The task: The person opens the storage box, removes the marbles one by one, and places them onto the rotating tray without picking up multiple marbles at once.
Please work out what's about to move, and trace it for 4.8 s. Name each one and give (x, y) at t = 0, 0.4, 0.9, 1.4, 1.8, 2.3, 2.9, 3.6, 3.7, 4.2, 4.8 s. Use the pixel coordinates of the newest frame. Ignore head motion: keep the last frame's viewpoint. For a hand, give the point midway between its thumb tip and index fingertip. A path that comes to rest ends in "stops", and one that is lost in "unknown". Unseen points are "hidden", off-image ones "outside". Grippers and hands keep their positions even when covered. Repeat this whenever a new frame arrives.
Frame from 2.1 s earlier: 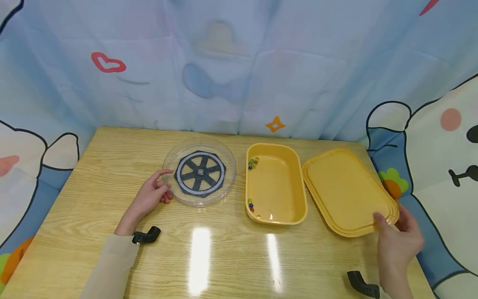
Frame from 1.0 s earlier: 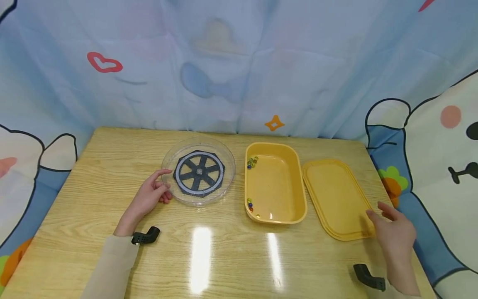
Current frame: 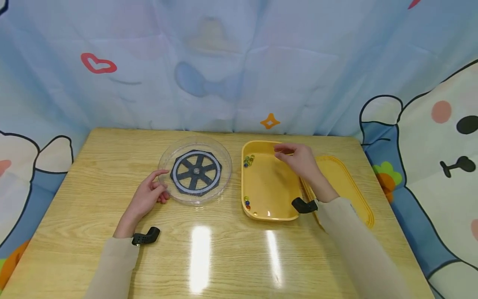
yellow-green glass marble: hidden hidden (252, 157) (254, 159) (256, 158) (258, 152) (237, 149) (208, 162) (208, 162) (192, 173) (170, 187)
right hand: (287, 151) (271, 152) (266, 157) (266, 158) (269, 156) (270, 150) (250, 146) (223, 159) (223, 160) (222, 159) (248, 145)

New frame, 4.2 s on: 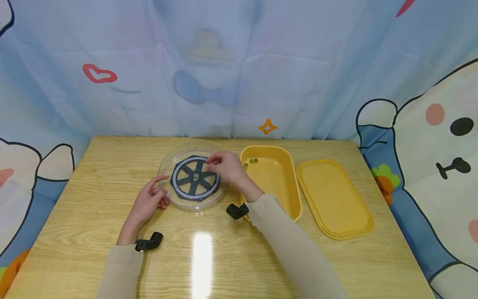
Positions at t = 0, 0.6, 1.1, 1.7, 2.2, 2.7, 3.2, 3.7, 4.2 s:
yellow-green glass marble: (192, 178) (171, 193) stops
amber glass marble: (256, 160) hidden hidden (256, 162) (256, 162) (254, 155) (241, 152) (223, 157) (212, 167)
right hand: (221, 164) (247, 149) (268, 156) (267, 160) (269, 161) (267, 153) (254, 150) (236, 156) (225, 166)

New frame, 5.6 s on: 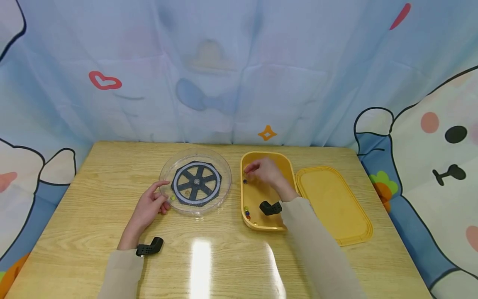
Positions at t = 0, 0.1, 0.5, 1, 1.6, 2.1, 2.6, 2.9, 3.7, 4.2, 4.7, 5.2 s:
blue glass marble: (245, 181) (245, 181) (244, 181) (246, 180) (246, 172) (226, 166) (218, 174) (175, 203) stops
right hand: (259, 173) (259, 176) (257, 179) (258, 179) (257, 169) (239, 166) (228, 172) (228, 172) (254, 162) (265, 162) (262, 167) (260, 168)

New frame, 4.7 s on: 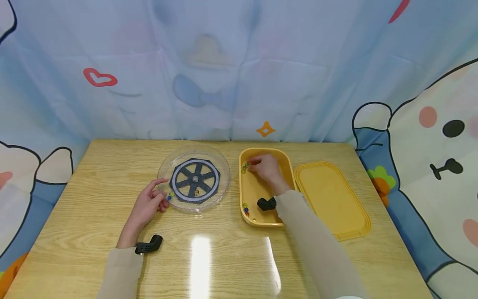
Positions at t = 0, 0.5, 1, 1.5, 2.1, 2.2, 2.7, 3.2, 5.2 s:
green glass marble: (247, 164) (245, 167) (245, 169) (245, 169) (249, 159) (250, 158) (238, 154) (221, 161) hidden
right hand: (261, 164) (259, 165) (258, 166) (258, 165) (261, 158) (261, 157) (251, 154) (235, 162) (261, 161)

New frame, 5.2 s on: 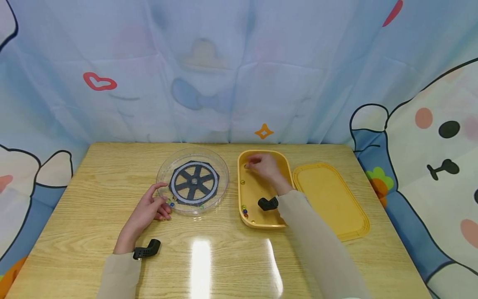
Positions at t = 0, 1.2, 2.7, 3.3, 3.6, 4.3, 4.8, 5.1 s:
dark olive glass marble: (246, 166) (247, 166) (210, 177) (209, 181) (197, 187) (172, 200) stops
right hand: (260, 163) (259, 164) (223, 176) (222, 179) (225, 176) (254, 163) (255, 180) (255, 180)

